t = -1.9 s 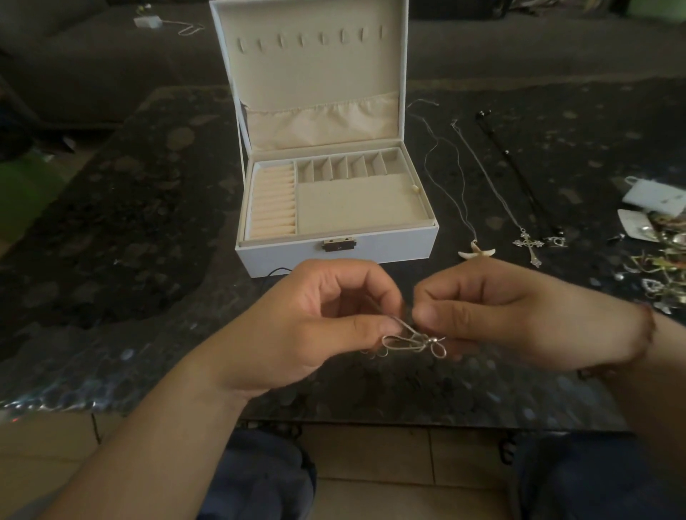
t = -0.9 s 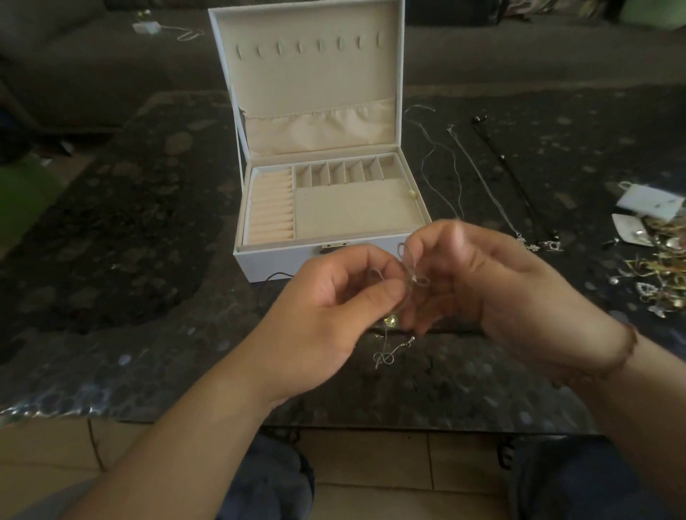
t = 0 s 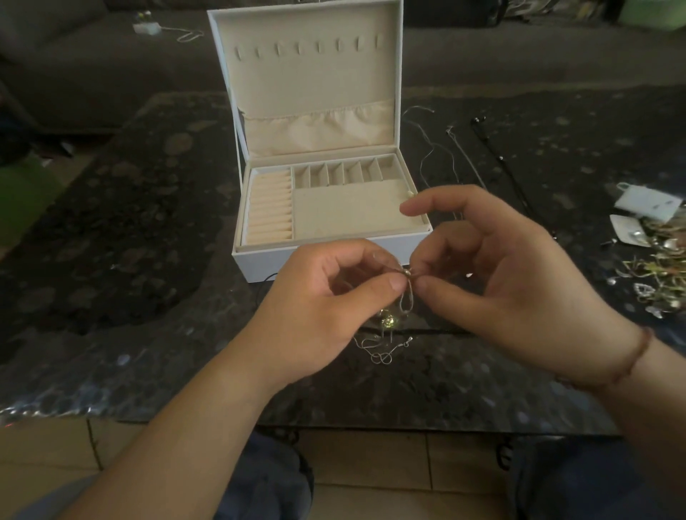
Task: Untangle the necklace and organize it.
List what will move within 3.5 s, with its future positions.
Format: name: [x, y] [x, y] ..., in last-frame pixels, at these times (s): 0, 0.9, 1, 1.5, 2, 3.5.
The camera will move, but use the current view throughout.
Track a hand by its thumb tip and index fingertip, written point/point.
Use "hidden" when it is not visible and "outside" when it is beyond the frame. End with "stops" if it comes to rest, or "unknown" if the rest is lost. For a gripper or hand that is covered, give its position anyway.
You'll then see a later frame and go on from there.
silver chain necklace with curved pendant: [403, 292] [399, 254] [397, 250] [399, 242] [406, 248] [230, 205]
left hand: [412, 282]/[415, 285] [394, 251]/[406, 257] [400, 250]/[407, 256] [383, 239]/[415, 256] [402, 253]/[407, 248] [49, 63]/[76, 72]
right hand: [414, 284]/[401, 209] [424, 261]/[428, 224] [426, 266]/[425, 224] [421, 256]/[424, 257] [432, 252]/[428, 253] [406, 269]/[385, 297]

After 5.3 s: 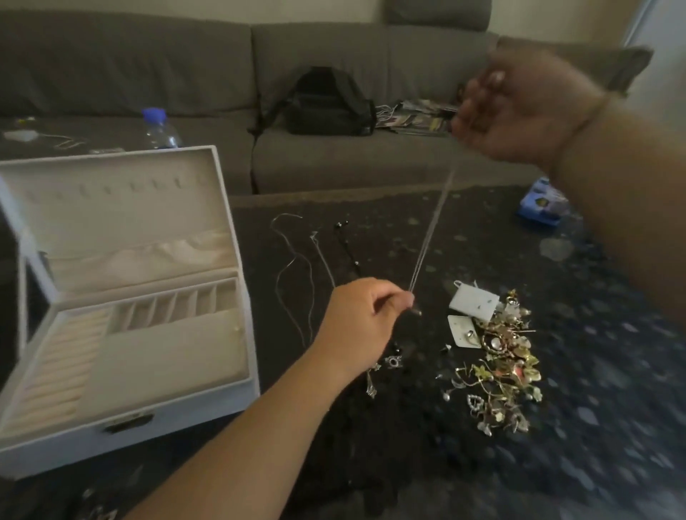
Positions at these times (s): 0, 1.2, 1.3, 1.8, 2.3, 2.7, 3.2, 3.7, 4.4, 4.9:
silver chain necklace with curved pendant: [431, 231] [404, 284] stops
black cord necklace with dark pendant: hidden hidden hidden outside outside [273, 457] [275, 463] [256, 519] [298, 519] outside
left hand: [410, 294]/[415, 306] [354, 317]/[362, 301] [303, 382]/[316, 370] outside/[63, 514] outside outside outside outside [135, 515]/[140, 517] [31, 507]/[67, 501]
right hand: [503, 88]/[504, 111] [399, 186]/[395, 179] [374, 237]/[366, 229] outside/[183, 509] [234, 494]/outside [323, 441]/[312, 466] [311, 454]/[332, 449] [307, 510]/outside outside [105, 519]/outside

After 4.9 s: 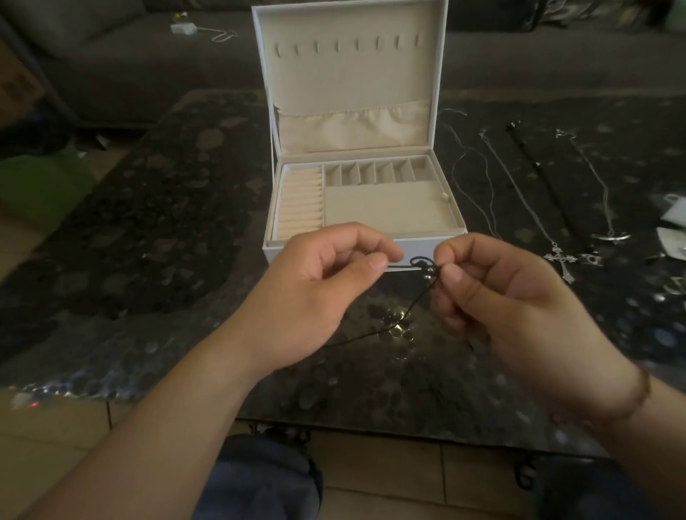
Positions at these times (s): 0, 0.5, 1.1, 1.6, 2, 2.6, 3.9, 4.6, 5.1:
black cord necklace with flower pendant: [391, 300] [415, 297] [423, 298] [400, 285] [308, 317] [308, 317] [328, 342] outside [177, 302]
black cord necklace with dark pendant: [435, 277] hidden hidden hidden hidden outside [467, 364] [467, 364] hidden
left hand: [389, 255]/[407, 260] [416, 245]/[426, 274] [428, 248]/[439, 255] [382, 229]/[408, 231] [501, 205]/[530, 227] [581, 354]/[598, 393] [276, 348]/[281, 337] [267, 314]/[285, 325] [262, 333]/[298, 308]
right hand: [444, 275]/[437, 283] [444, 275]/[428, 286] [439, 274]/[446, 253] [473, 258]/[467, 238] [541, 189]/[533, 146] outside [427, 296]/[420, 291] outside [151, 198]/[163, 205]

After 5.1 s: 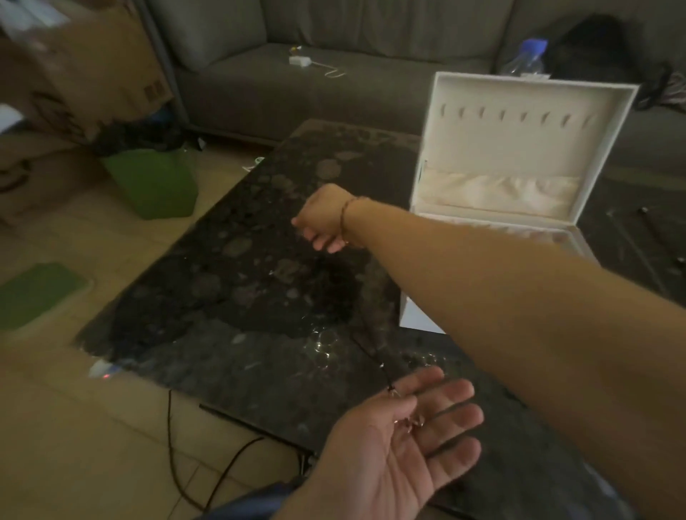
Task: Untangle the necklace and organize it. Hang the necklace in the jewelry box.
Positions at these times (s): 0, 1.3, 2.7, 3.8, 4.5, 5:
black cord necklace with flower pendant: [370, 354] [522, 401] hidden hidden [559, 103] [482, 163]
white jewelry box: [504, 214] [504, 214] [521, 221] [529, 295] stops
left hand: [434, 400]/[471, 382] [445, 363]/[449, 376] [539, 310]/[534, 307] [636, 159]/[605, 127] [473, 197]/[495, 220] [456, 242]/[482, 251]
right hand: [293, 221]/[299, 229] [495, 425]/[493, 418] outside [631, 169]/[614, 221] [512, 82]/[516, 97] [453, 122]/[458, 133]

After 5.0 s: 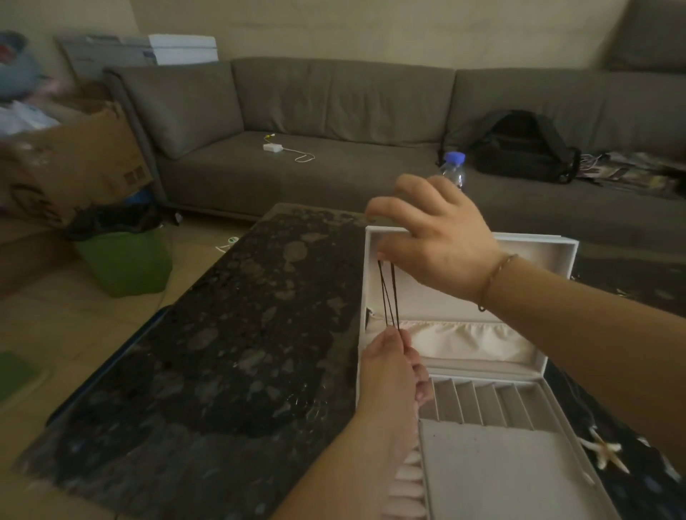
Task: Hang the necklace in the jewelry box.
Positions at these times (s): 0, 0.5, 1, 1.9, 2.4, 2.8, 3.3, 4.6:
black cord necklace with flower pendant: [389, 298] [391, 302] [394, 307] [418, 286] [396, 288] [398, 303] [399, 302] [382, 297]
left hand: [400, 333]/[419, 346] [401, 353]/[416, 358] [406, 352]/[430, 368] [404, 363]/[408, 338] [405, 373]/[417, 336] [404, 380]/[416, 337] [398, 375]/[401, 373] [383, 298]/[365, 269]
right hand: [383, 237]/[389, 244] [391, 232]/[391, 237] [401, 322]/[409, 362] [450, 276]/[441, 306] [403, 291]/[394, 307] [408, 279]/[387, 328] [439, 336]/[411, 327] [367, 356]/[376, 332]

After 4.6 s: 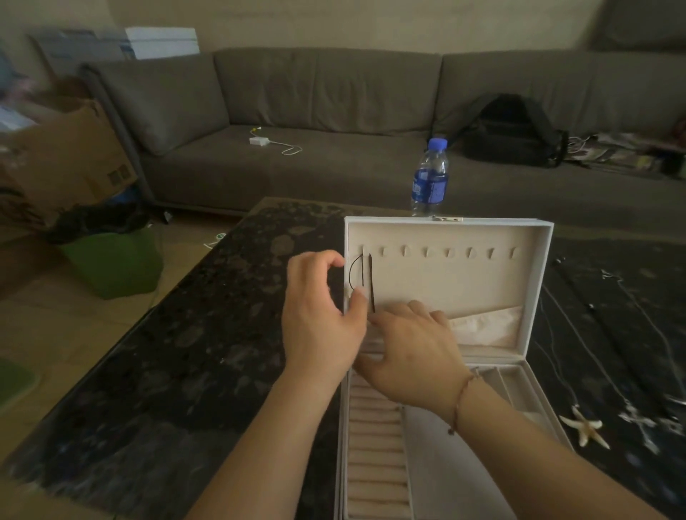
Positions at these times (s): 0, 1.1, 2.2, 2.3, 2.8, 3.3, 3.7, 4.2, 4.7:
left hand: [364, 288]/[344, 260] [361, 312]/[371, 284] [371, 318]/[366, 282] [370, 314]/[369, 283] [367, 320]/[367, 286] [366, 317]/[376, 290] [368, 318]/[378, 287] [371, 319]/[378, 289] [368, 311]/[362, 281]
right hand: [349, 346]/[359, 322] [390, 361]/[368, 316] [374, 329]/[370, 333] [371, 341]/[362, 330] [375, 333]/[371, 315] [391, 336]/[367, 322] [386, 328]/[366, 321] [383, 335]/[373, 316] [570, 324]/[554, 314]

